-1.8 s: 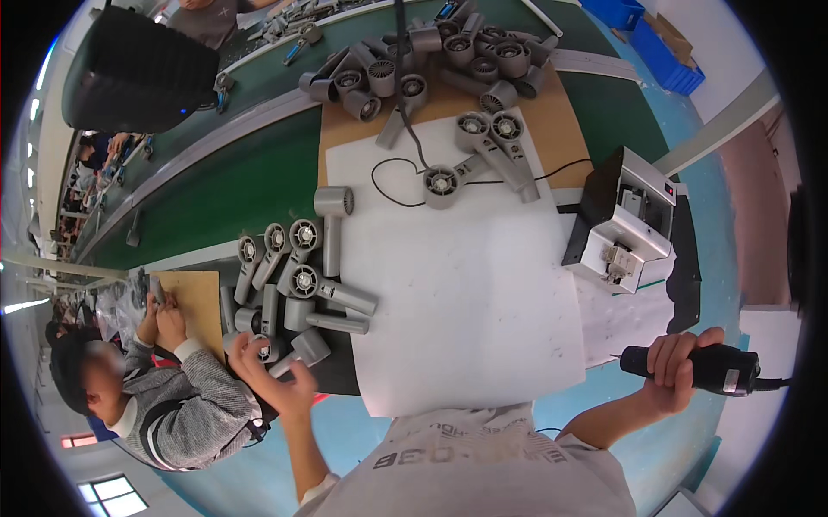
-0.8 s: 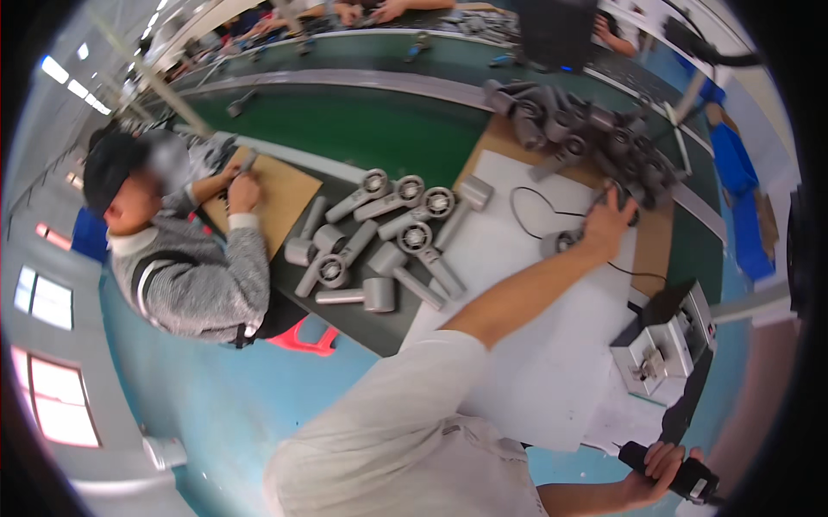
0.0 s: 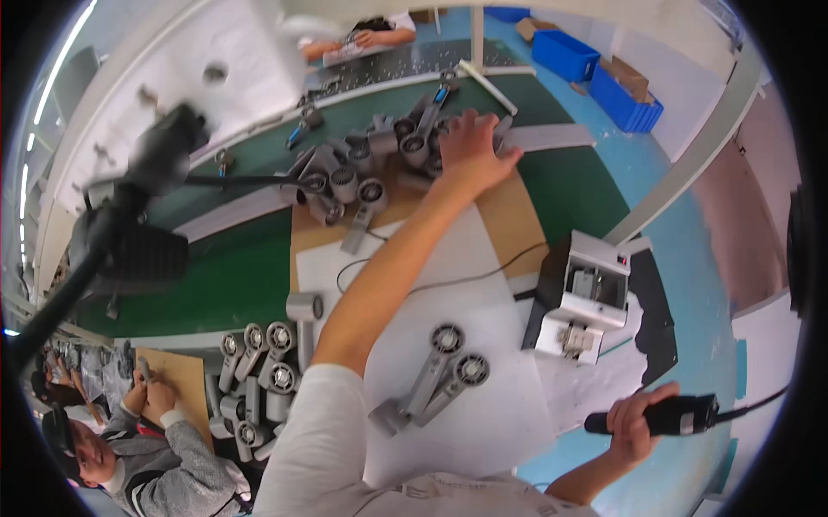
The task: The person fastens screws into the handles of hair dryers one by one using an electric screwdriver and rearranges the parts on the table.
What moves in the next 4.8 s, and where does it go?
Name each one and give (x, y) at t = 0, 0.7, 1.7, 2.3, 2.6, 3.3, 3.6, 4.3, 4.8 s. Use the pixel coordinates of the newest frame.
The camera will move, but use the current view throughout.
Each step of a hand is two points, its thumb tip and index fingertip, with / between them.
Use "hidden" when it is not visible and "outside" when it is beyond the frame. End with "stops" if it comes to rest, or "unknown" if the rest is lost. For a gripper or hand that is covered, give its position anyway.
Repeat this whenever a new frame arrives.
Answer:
black electric screwdriver: (657, 417) hidden (670, 417) (670, 416) (669, 421) (672, 426) (673, 435) (675, 426) (671, 422)
gray hair dryer: hidden hidden (500, 220) (473, 280) (481, 301) stops
left hand: (520, 159)/(499, 129) (505, 151)/(490, 131) (505, 219)/(481, 202) (480, 272)/(459, 259) (479, 175)/(455, 143) (482, 223)/(467, 216) (472, 265)/(458, 259) (409, 120)/(390, 117) (434, 170)/(427, 163)
right hand: (639, 425)/(657, 400) (662, 423)/(680, 397) (657, 418)/(673, 398) (656, 409)/(673, 394) (662, 415)/(673, 399) (662, 413)/(679, 401) (665, 419)/(680, 410) (663, 417)/(674, 405) (659, 414)/(674, 403)

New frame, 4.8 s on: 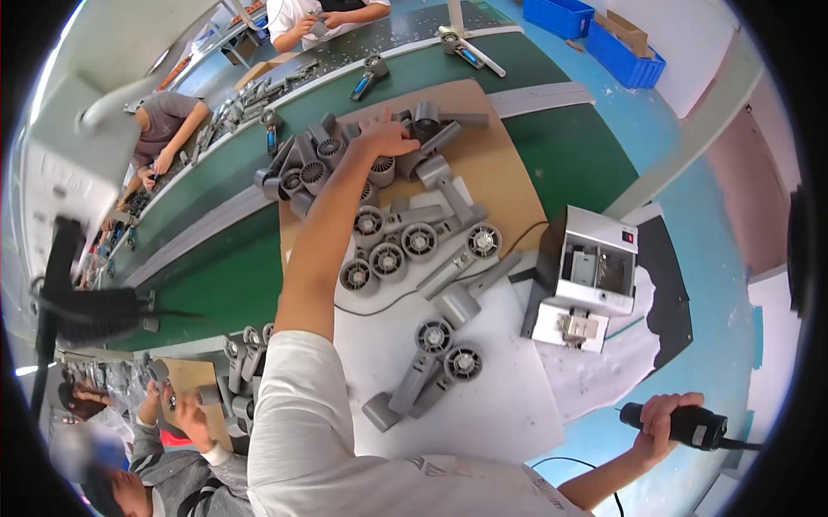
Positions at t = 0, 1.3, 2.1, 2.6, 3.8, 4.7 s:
black electric screwdriver: (675, 424) (618, 474) (645, 367) (660, 376) (639, 325) (572, 481)
gray hair dryer: (419, 364) (398, 366) (346, 365) (355, 342) (395, 408) (472, 428)
left hand: (418, 148)/(411, 140) (380, 393)/(373, 368) (348, 358)/(343, 343) (356, 342)/(356, 333) (428, 422)/(418, 410) (523, 438)/(496, 438)
right hand: (663, 415)/(681, 402) (601, 481)/(633, 452) (657, 356)/(669, 331) (689, 373)/(693, 360) (618, 304)/(637, 279) (584, 512)/(624, 483)

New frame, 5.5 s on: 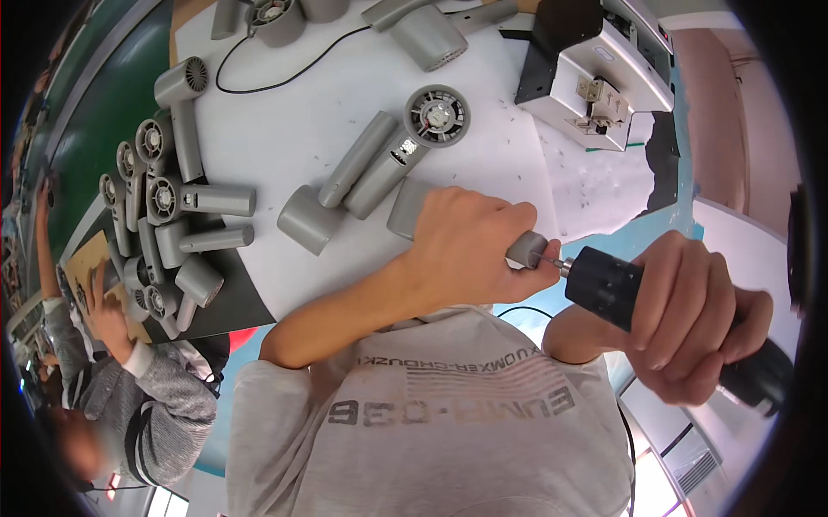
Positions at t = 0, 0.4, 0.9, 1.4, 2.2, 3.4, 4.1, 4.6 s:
black electric screwdriver: (679, 317) (732, 203) (707, 141) (681, 79) (696, 298) (690, 308) (720, 151) (711, 129)
gray hair dryer: (459, 227) (472, 224) (473, 226) (462, 227) (463, 220) (196, 143) stops
gray hair dryer: (339, 184) (339, 184) (339, 184) (339, 184) (339, 184) (339, 184) (452, 246) (477, 208)
left hand: (541, 252)/(504, 244) (545, 259)/(506, 244) (539, 261)/(505, 242) (526, 235)/(499, 239) (527, 218)/(501, 234) (297, 108)/(278, 95) (463, 262)/(467, 210) (523, 244)/(515, 212)
right hand: (704, 381)/(726, 345) (743, 181)/(771, 160) (686, 102)/(713, 79) (652, 51)/(669, 24) (723, 340)/(761, 304) (699, 346)/(721, 272) (734, 137)/(734, 105) (705, 109)/(700, 66)

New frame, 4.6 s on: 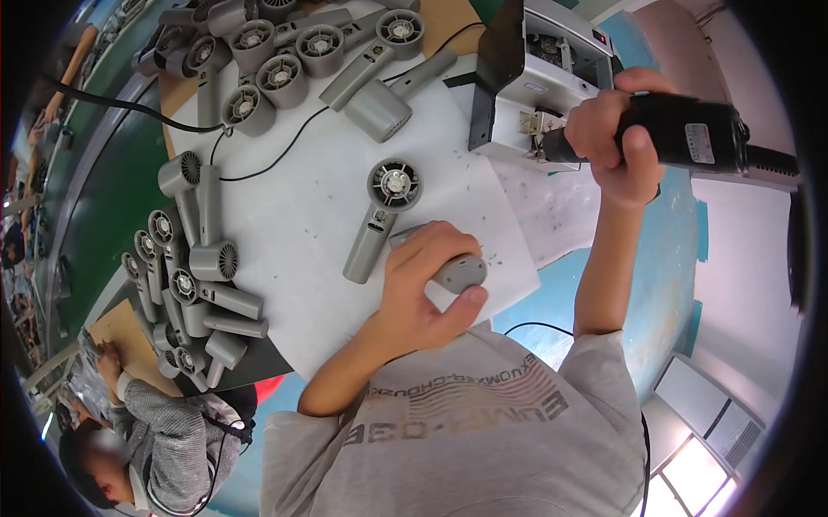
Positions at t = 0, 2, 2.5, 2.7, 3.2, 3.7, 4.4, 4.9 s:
black electric screwdriver: (647, 133) (646, 357) (679, 310) (685, 190) (645, 125) (642, 129) (631, 102) (670, 289)
left hand: (476, 285)/(470, 258) (508, 274)/(477, 271) (508, 279)/(481, 274) (506, 280)/(483, 275) (505, 281)/(477, 274) (502, 282)/(476, 274) (505, 285)/(479, 274) (495, 272)/(472, 272)
right hand: (638, 115)/(625, 70) (643, 433)/(701, 376) (711, 367)/(752, 321) (689, 174)/(721, 118) (618, 95)/(634, 53) (626, 109)/(638, 59) (597, 77)/(602, 37) (726, 330)/(761, 270)

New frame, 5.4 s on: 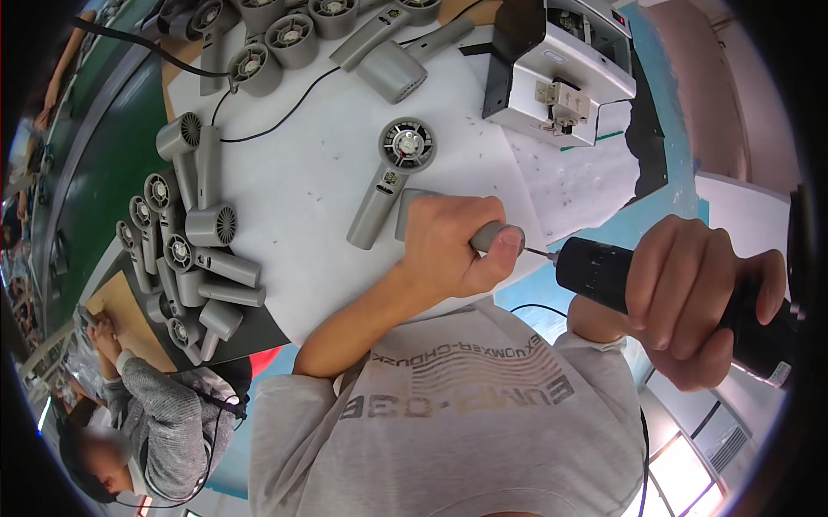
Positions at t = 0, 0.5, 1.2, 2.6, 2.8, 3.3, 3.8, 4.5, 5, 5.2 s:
black electric screwdriver: (679, 297) (675, 297) (691, 277) (654, 79) (675, 145) (644, 258) (633, 248) (676, 125) (652, 71) (648, 72)
gray hair dryer: (453, 227) (456, 227) (248, 201) (272, 231) stops
gray hair dryer: (389, 181) (389, 181) (389, 181) (408, 211) (399, 214) stops
left hand: (518, 237)/(487, 239) (520, 236)/(491, 235) (274, 179)/(251, 152) (441, 231)/(432, 206) (470, 210)/(439, 221) (477, 210)/(444, 222) (477, 204)/(445, 215) (453, 213)/(434, 220) (468, 220)/(437, 225) (458, 216)/(435, 221)
right hand: (709, 367)/(755, 309) (697, 369)/(734, 323) (711, 324)/(740, 283) (628, 49)/(634, 22) (686, 120)/(692, 73) (695, 356)/(749, 264) (661, 345)/(700, 288) (668, 104)/(682, 69) (619, 44)/(623, 20) (614, 49)/(613, 21)

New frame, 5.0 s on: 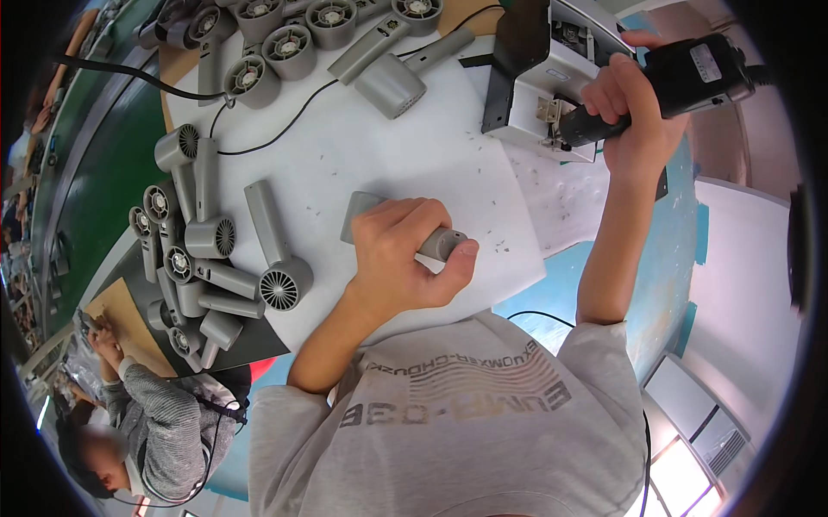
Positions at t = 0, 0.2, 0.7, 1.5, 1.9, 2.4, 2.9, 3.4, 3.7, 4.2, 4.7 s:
black electric screwdriver: (653, 90) (649, 92) (636, 286) (622, 298) (683, 314) (664, 278) (704, 162) (677, 141) (659, 92) (690, 165) (681, 151)
gray hair dryer: (401, 231) (398, 231) (395, 228) (397, 229) (301, 245) (199, 241) (196, 265) stops
gray hair dryer: (409, 72) (409, 72) (409, 72) (409, 72) (409, 72) (409, 72) (383, 74) (430, 115) (417, 165) (438, 195) (435, 204)
left hand: (465, 239)/(434, 243) (455, 235)/(432, 240) (440, 219)/(425, 237) (459, 221)/(439, 239) (318, 234)/(316, 208) (246, 182)/(215, 152) (428, 67)/(431, 18) (442, 123)/(439, 80) (447, 156)/(438, 141) (499, 197)/(466, 208) (499, 209)/(467, 217)
right hand: (621, 63)/(627, 36) (616, 69)/(616, 38) (680, 356)/(722, 298) (637, 362)/(676, 322) (701, 389)/(737, 343) (666, 301)/(690, 253) (700, 144)/(719, 110) (653, 108)/(667, 79) (630, 67)/(637, 41) (701, 151)/(712, 100) (677, 125)/(694, 94)

